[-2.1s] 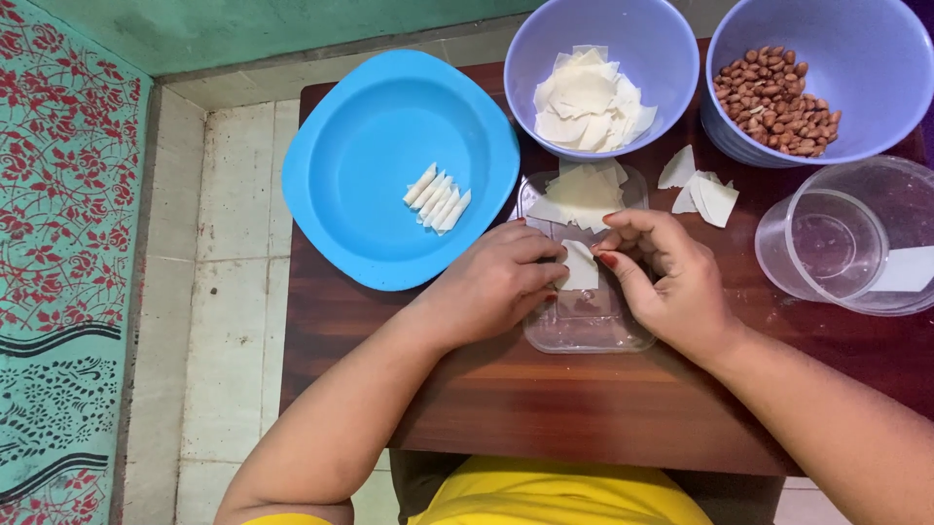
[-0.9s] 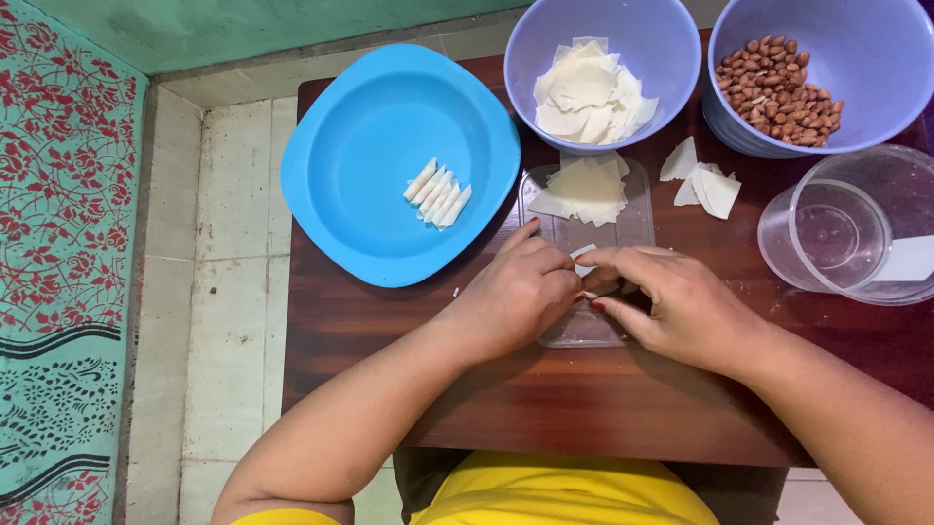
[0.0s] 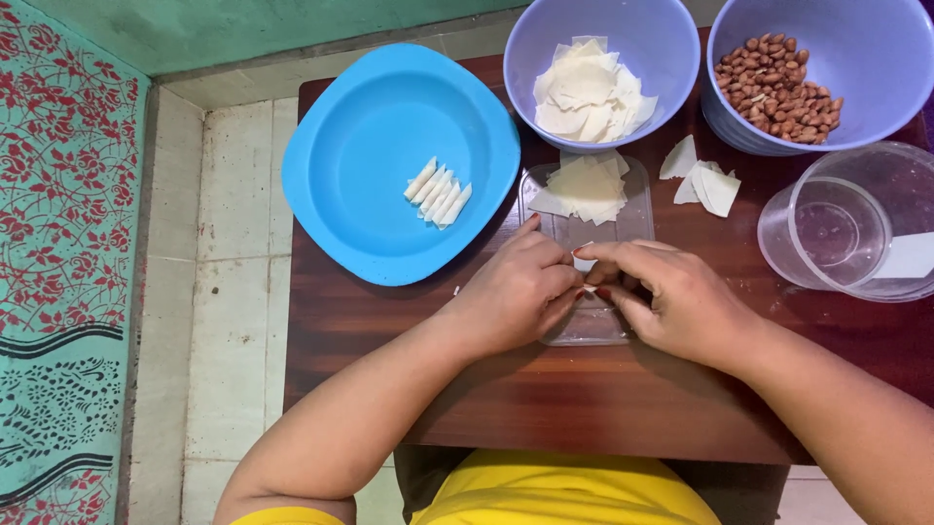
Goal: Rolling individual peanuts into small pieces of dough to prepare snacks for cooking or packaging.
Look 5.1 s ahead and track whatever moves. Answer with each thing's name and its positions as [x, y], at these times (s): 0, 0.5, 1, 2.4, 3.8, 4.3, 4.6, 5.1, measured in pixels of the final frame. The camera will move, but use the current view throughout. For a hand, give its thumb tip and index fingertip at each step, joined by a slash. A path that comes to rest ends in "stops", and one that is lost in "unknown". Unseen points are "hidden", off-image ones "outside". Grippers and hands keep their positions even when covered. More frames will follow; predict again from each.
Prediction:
left hand: [577, 294]/[577, 284] [577, 292]/[580, 282] [574, 288]/[582, 282] [587, 290]/[585, 279] [590, 275]/[585, 274] stops
right hand: [609, 289]/[581, 253] [607, 297]/[582, 254] [602, 288]/[581, 247] [631, 271]/[590, 233] [628, 267]/[590, 237] [618, 293]/[590, 233] [609, 284]/[587, 225] [622, 281]/[589, 221]

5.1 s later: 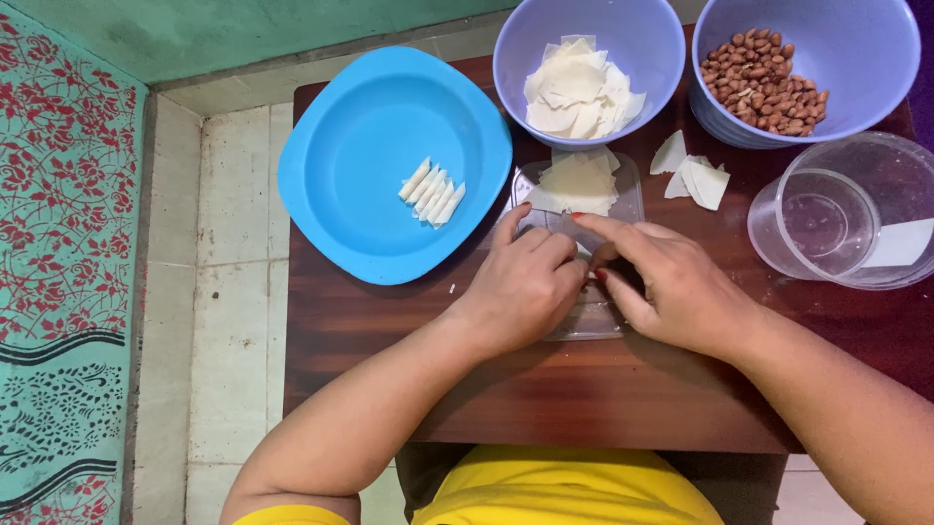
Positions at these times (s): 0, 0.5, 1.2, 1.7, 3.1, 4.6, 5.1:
small white dough wrapper: [588, 268] [595, 275] [589, 273] [588, 270] [581, 264] [585, 269] [577, 293]
left hand: [581, 272]/[580, 266] [580, 275]/[579, 267] [578, 272]/[577, 269] [579, 273]/[579, 270] [577, 270]/[580, 254] [566, 279]/[570, 277] [556, 298]/[565, 302]
right hand: [613, 275]/[578, 216] [635, 261]/[582, 217] [604, 273]/[577, 221] [604, 271]/[577, 219] [604, 269]/[579, 216] [598, 276]/[584, 224] [586, 294]/[581, 255]

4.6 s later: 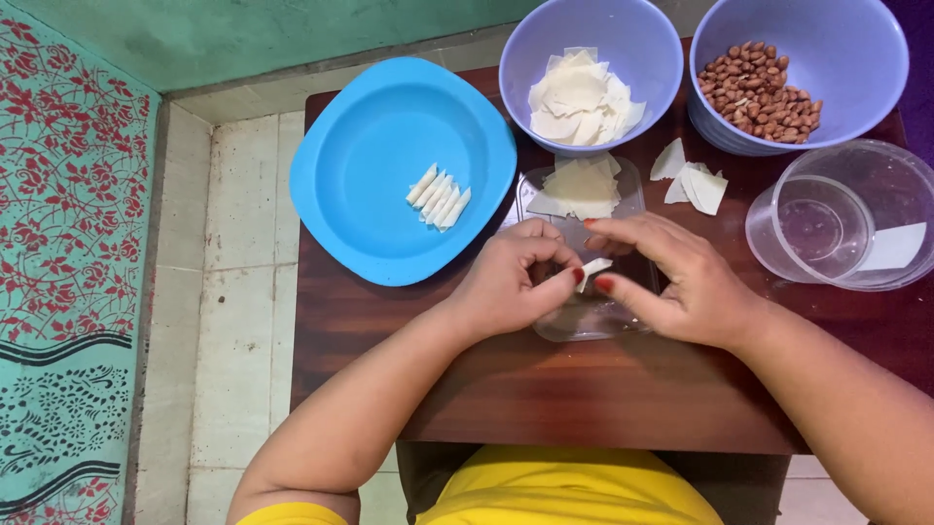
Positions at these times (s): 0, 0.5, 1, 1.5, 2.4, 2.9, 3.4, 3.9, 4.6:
small white dough wrapper: [591, 271] [583, 295] [596, 274] [607, 260] [595, 265] [433, 165] [412, 168] [412, 175] [414, 178]
left hand: [572, 281]/[576, 279] [562, 300]/[571, 304] [580, 276]/[583, 265] [590, 277]/[592, 264] [580, 275]/[582, 266] [421, 176]/[426, 174] [396, 180]/[404, 180] [397, 182]/[403, 184] [396, 184]/[405, 194]
right hand: [604, 277]/[590, 227] [592, 295]/[587, 257] [600, 278]/[598, 233] [602, 272]/[598, 222] [601, 271]/[593, 223] [591, 271]/[588, 222] [583, 274]/[577, 231] [585, 272]/[577, 233] [587, 275]/[573, 242]

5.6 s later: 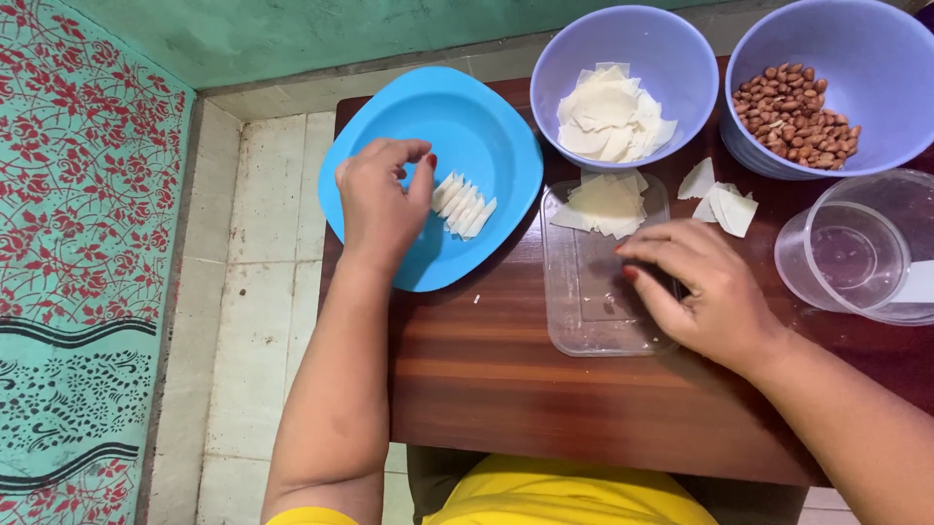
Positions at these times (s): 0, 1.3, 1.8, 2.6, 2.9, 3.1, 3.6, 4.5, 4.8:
small white dough wrapper: hidden [621, 297] [618, 304] [654, 273] stops
left hand: [428, 163]/[428, 152] [584, 256]/[573, 254] [582, 253]/[575, 250] [622, 308]/[625, 286] [620, 307]/[622, 272] stops
right hand: [636, 276]/[623, 255] [674, 277]/[631, 284] [665, 282]/[637, 294] outside/[921, 106] [853, 86]/[826, 63] [804, 93]/[785, 78] [805, 99]/[781, 79] [806, 148]/[821, 54] [781, 147]/[787, 111]

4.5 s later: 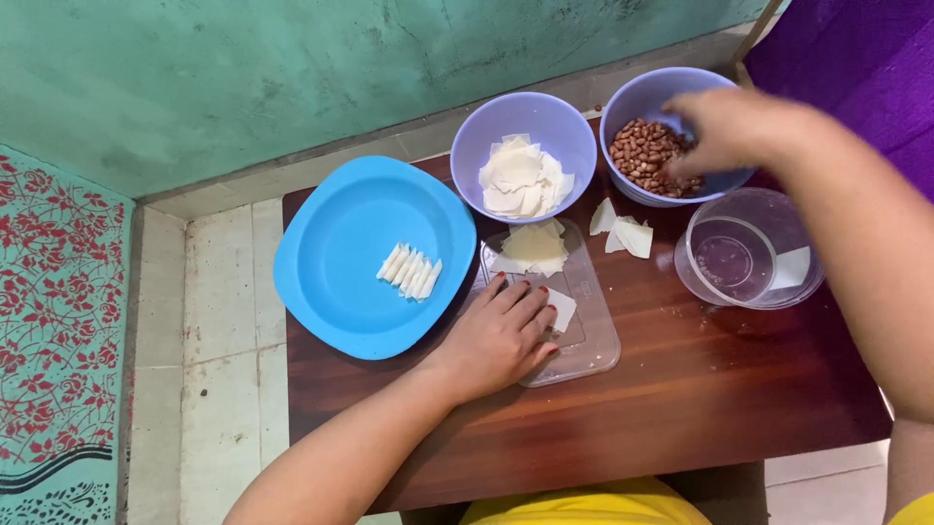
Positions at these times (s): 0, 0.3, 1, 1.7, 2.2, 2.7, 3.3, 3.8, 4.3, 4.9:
small white dough wrapper: [559, 309] [559, 309] [559, 309] [559, 309] [559, 309] [535, 312] [535, 306] [537, 303] [541, 303] [544, 307]
reddish-brown peanut: hidden hidden hidden [644, 156] [669, 129] [551, 334] [552, 338] [553, 335] hidden hidden
left hand: [552, 344]/[552, 305] [556, 341]/[554, 304] [553, 345]/[553, 307] [555, 345]/[553, 306] [554, 341]/[546, 316] [560, 352]/[540, 333] [550, 344]/[542, 328] stops
right hand: [675, 181]/[668, 109] [662, 180]/[660, 150] [686, 151]/[672, 132] [663, 162]/[650, 148] [694, 131]/[687, 125] [557, 331]/[558, 327] [558, 332]/[563, 330] [556, 332]/[561, 327] [560, 333]/[560, 327] [569, 332]/[557, 324]

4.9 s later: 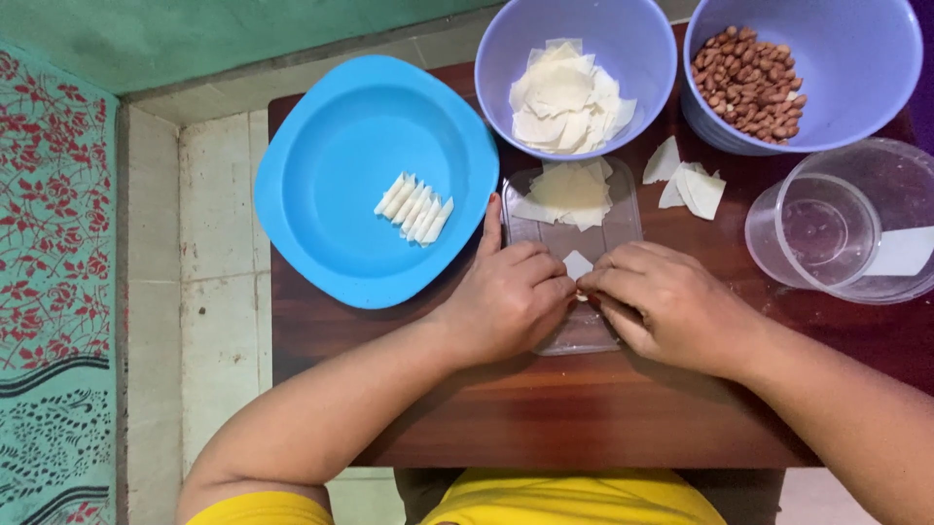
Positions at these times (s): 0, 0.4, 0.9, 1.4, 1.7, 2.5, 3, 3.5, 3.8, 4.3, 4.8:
small white dough wrapper: [578, 270] [580, 270] [579, 272] [578, 271] [577, 273] [578, 270] [576, 276] [583, 286] [587, 291] stops
right hand: [599, 296]/[586, 286] [590, 298]/[593, 289] [595, 293]/[596, 288] [590, 296]/[598, 290] [595, 288]/[597, 283] [593, 291]/[592, 284] [591, 293]/[592, 287] [613, 292]/[605, 286] [612, 296]/[602, 288] [618, 296]/[603, 290] [615, 290]/[597, 277]

